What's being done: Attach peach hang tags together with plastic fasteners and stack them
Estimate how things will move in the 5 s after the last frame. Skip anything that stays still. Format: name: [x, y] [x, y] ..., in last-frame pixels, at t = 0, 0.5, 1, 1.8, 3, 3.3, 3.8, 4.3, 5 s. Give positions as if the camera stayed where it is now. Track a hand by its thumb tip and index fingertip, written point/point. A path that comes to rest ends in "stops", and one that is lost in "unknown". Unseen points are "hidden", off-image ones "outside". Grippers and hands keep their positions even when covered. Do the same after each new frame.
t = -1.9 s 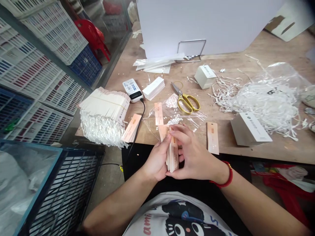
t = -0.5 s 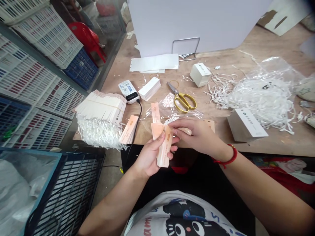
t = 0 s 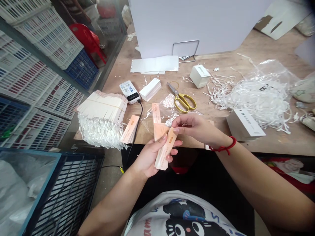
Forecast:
stack of peach hang tags: [161, 140] [160, 144] [156, 136] [158, 136] [170, 128] [171, 127] [169, 127] [168, 127] [177, 142]
small batch of peach hang tags: [166, 149] [162, 150] [162, 141] [165, 139] [183, 131] [184, 130] [183, 131] [180, 133] [185, 128]
left hand: [167, 134]/[175, 134] [165, 132]/[172, 136] [167, 131]/[168, 127] [170, 130]/[169, 125] [182, 123]/[177, 118] [184, 123]/[178, 118] [182, 122]/[177, 117] [181, 124]/[177, 118] [178, 142]/[186, 134]
right hand: [172, 130]/[172, 130] [168, 131]/[169, 131] [173, 129]/[170, 131] [176, 127]/[173, 129] [183, 124]/[177, 124] [185, 122]/[180, 123] [185, 122]/[181, 125] [182, 122]/[182, 117] [191, 127]/[185, 121]

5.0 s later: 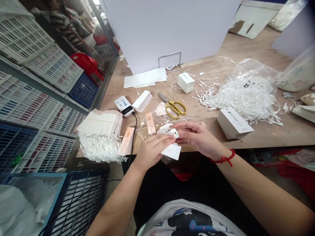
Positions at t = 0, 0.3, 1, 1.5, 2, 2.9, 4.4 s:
stack of peach hang tags: [168, 149] [171, 151] [156, 138] [170, 140] [132, 149] [114, 152] [153, 143]
small batch of peach hang tags: [168, 136] [169, 137] [165, 142] [180, 149] [213, 134] [203, 136] [203, 136]
left hand: [170, 149]/[176, 140] [171, 150]/[176, 142] [170, 135]/[166, 131] [191, 139]/[184, 136] [150, 146]/[140, 144] [130, 146]/[121, 141] [148, 127]/[161, 127]
right hand: [178, 133]/[175, 128] [174, 133]/[173, 132] [171, 161]/[166, 120] [174, 175]/[174, 125] [211, 151]/[198, 118] [175, 170]/[175, 157] [161, 169]/[148, 123]

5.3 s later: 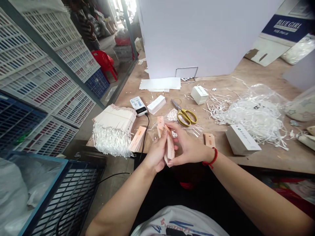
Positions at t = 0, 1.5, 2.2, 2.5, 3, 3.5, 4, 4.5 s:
stack of peach hang tags: [167, 144] [165, 141] [169, 142] [169, 143] [170, 145] [168, 147] [158, 132] [172, 149]
small batch of peach hang tags: [170, 144] [171, 142] [175, 141] [175, 141] [201, 131] [181, 140] [167, 137] hidden
left hand: [167, 130]/[174, 136] [174, 137]/[175, 132] [177, 136]/[177, 130] [177, 136]/[177, 131] [177, 135]/[176, 131] [182, 139]/[178, 135] [166, 138]/[164, 132] [180, 137]/[177, 134]
right hand: [169, 165]/[164, 124] [181, 134]/[179, 135] [183, 130]/[184, 127] [182, 131]/[184, 127] [199, 120]/[199, 117] [180, 127]/[181, 126] [176, 136]/[170, 120] unknown

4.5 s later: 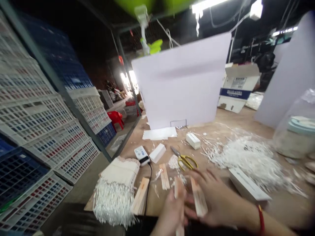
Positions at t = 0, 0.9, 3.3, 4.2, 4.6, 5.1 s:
stack of peach hang tags: [179, 203] [178, 206] [163, 209] [166, 217] [167, 221] [168, 222]
small batch of peach hang tags: hidden hidden outside [175, 197] [176, 201] [177, 203]
left hand: [184, 186]/[182, 183] [174, 186]/[177, 183] [168, 181]/[165, 187] [173, 188]/[175, 185] [175, 192]/[179, 185] [176, 195]/[180, 186]

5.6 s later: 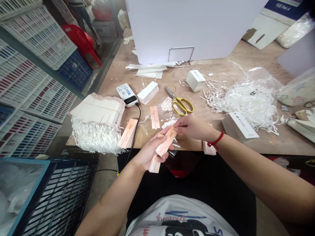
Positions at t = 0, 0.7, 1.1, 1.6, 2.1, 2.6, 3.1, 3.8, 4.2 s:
stack of peach hang tags: [157, 156] [157, 157] [157, 157] [158, 157] [162, 156] [168, 158] [164, 158] [159, 150] [170, 156]
small batch of peach hang tags: [166, 142] [167, 141] [167, 141] [166, 142] [168, 138] [178, 141] [227, 146] [207, 141] [206, 137]
left hand: [169, 136]/[170, 127] [171, 137]/[174, 131] [170, 136]/[173, 129] [170, 137]/[173, 129] [169, 134]/[168, 123] [181, 138]/[175, 135] [166, 132]/[171, 136] [155, 134]/[163, 132] [167, 136]/[175, 134]
right hand: [176, 129]/[174, 132] [176, 129]/[175, 130] [175, 129]/[175, 131] [178, 128]/[175, 132] [177, 135]/[170, 125] [172, 163]/[180, 121] [287, 168]/[214, 111] [207, 153]/[195, 122] [174, 185]/[168, 132]

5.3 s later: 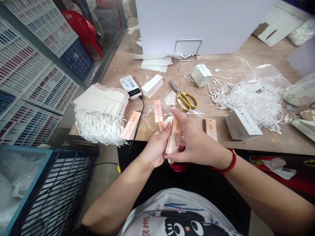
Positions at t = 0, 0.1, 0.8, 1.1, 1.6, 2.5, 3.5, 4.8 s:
stack of peach hang tags: [165, 139] [164, 138] [163, 139] [164, 138] [165, 137] [170, 138] [167, 139] [171, 123]
small batch of peach hang tags: [174, 138] [172, 137] [170, 139] [170, 139] [171, 136] [177, 139] [213, 126] [212, 126]
left hand: [172, 123]/[179, 128] [173, 122]/[178, 127] [174, 128]/[176, 125] [176, 128]/[176, 125] [174, 126]/[176, 122] [180, 127]/[178, 122] [171, 120]/[176, 123] [177, 121]/[178, 122]
right hand: [168, 157]/[170, 109] [168, 154]/[171, 108] [177, 123]/[177, 124] [181, 124]/[179, 126] [181, 122]/[178, 122] [183, 124]/[178, 126] [238, 125]/[200, 102] [207, 150]/[191, 109]

